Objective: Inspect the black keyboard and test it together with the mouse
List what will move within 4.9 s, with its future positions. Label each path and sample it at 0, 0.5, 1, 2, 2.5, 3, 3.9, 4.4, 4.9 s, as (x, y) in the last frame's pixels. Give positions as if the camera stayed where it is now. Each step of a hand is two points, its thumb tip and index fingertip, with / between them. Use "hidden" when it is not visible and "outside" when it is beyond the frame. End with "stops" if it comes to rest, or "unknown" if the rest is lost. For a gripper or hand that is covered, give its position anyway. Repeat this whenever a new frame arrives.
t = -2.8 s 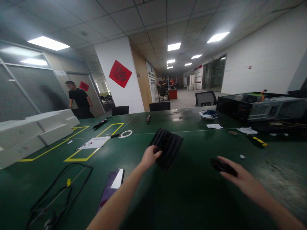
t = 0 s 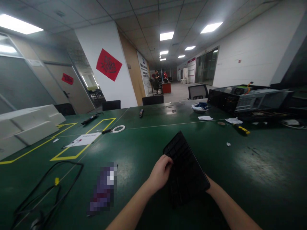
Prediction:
black keyboard-like grid tray: (185, 169) (187, 169) (183, 166) (135, 144) (135, 144) (135, 142) (151, 143) (189, 167) (190, 170)
black computer mouse: hidden hidden hidden (240, 153) (241, 161) (215, 150) (189, 163) hidden hidden
left hand: (169, 166)/(173, 165) (167, 161)/(166, 160) (171, 164)/(166, 157) (100, 157)/(103, 146) (102, 159)/(100, 162) (122, 142)/(122, 141) (144, 147)/(144, 144) (180, 171)/(177, 160) (170, 161)/(169, 158)

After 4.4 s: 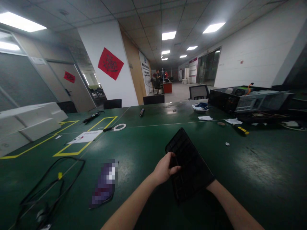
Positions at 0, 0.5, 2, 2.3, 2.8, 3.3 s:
left hand: (179, 169)/(176, 158) (169, 159)/(168, 156) (174, 163)/(174, 167) (174, 165)/(176, 162) (173, 164)/(176, 164) (180, 171)/(177, 159)

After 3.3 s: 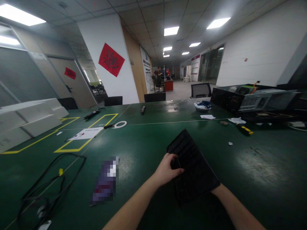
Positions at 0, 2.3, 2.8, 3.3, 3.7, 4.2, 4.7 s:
black keyboard-like grid tray: (192, 167) (140, 140) (149, 137) (188, 165) stops
black computer mouse: hidden (203, 149) (186, 159) hidden hidden hidden hidden
left hand: (182, 169)/(178, 158) (131, 134)/(130, 136) (147, 140)/(144, 141) (179, 165)/(177, 155) (164, 155)/(163, 155) (170, 163)/(173, 161) (173, 165)/(177, 165)
right hand: (190, 160)/(186, 157) (203, 153)/(201, 144) (187, 162)/(184, 153) (190, 157)/(183, 158) (190, 154)/(182, 156) (189, 158)/(185, 160) (190, 160)/(187, 156)

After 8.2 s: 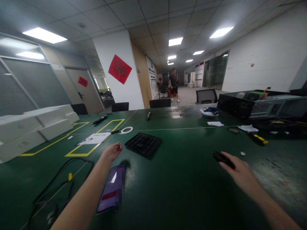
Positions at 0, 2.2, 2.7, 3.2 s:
black keyboard-like grid tray: (143, 144) (188, 172) stops
left hand: (119, 144)/(118, 144) (176, 166)/(173, 166) (176, 166)/(175, 168) (175, 165)/(176, 171)

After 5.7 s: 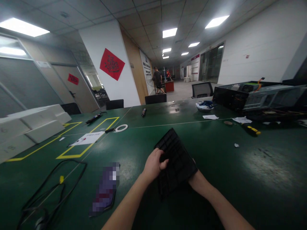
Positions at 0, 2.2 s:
right hand: (177, 165)/(174, 160) (212, 153)/(210, 143)

